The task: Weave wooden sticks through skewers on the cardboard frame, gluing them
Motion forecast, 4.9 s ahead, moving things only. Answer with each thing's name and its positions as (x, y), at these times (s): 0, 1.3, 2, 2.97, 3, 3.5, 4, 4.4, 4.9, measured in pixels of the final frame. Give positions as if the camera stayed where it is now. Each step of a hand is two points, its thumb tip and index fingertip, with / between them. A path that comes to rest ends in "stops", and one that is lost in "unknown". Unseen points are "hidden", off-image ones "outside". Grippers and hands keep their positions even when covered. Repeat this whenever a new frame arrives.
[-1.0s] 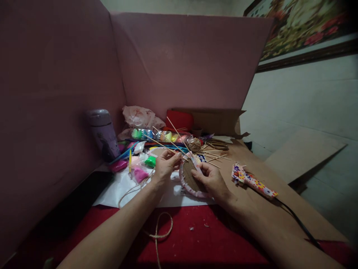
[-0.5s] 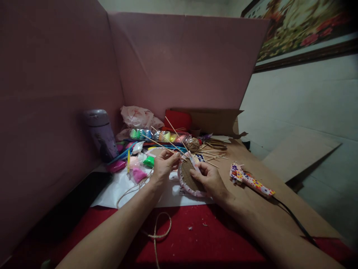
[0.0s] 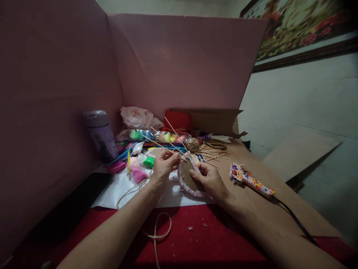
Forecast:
semicircular cardboard frame with pink trim and skewers: (190, 178) (190, 178) (190, 178) (192, 172) (193, 171) (191, 163) (185, 160) (186, 162) (198, 174)
floral hot glue gun: (248, 179) (248, 179) (248, 179) (248, 179) (248, 179) (248, 179) (246, 176) (255, 167) (242, 158)
left hand: (181, 153)/(175, 156) (181, 153)/(175, 157) (181, 153)/(175, 157) (185, 154)/(185, 158) (187, 155)/(187, 159) (192, 162)/(191, 162) (184, 159)/(184, 156) (185, 160)/(185, 158) (199, 171)/(199, 167)
right hand: (190, 171)/(193, 172) (189, 171)/(193, 173) (190, 171)/(193, 173) (192, 166)/(194, 168) (193, 165)/(195, 168) (199, 158)/(198, 156) (247, 179)/(239, 170) (254, 176)/(247, 166) (230, 173)/(240, 181)

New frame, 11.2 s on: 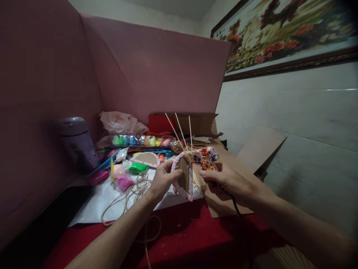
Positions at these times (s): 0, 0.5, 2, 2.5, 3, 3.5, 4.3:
semicircular cardboard frame with pink trim and skewers: (183, 176) (183, 176) (183, 176) (184, 177) (183, 176) (181, 175) (183, 164)
floral hot glue gun: (206, 159) (207, 158) (205, 158) (206, 158) (214, 153) (220, 152) (225, 174)
right hand: (200, 173)/(214, 179) (203, 169)/(214, 178) (199, 168)/(207, 174) (200, 166)/(201, 170) (208, 160)/(205, 168) (215, 157)/(217, 165) (191, 167)/(189, 165)

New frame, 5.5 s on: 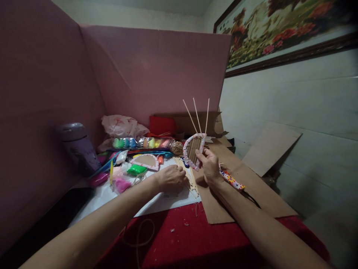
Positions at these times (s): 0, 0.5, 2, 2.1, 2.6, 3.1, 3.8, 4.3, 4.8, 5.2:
semicircular cardboard frame with pink trim and skewers: (194, 152) (184, 158) (170, 180) stops
thin wooden stick: hidden (149, 147) (141, 161) stops
left hand: (183, 182)/(181, 182) (154, 147)/(154, 149) (156, 159)/(153, 162) (156, 159)/(153, 163) (157, 160)/(153, 163) stops
right hand: (197, 150)/(197, 154) (186, 158)/(187, 160) (171, 179)/(175, 182) stops

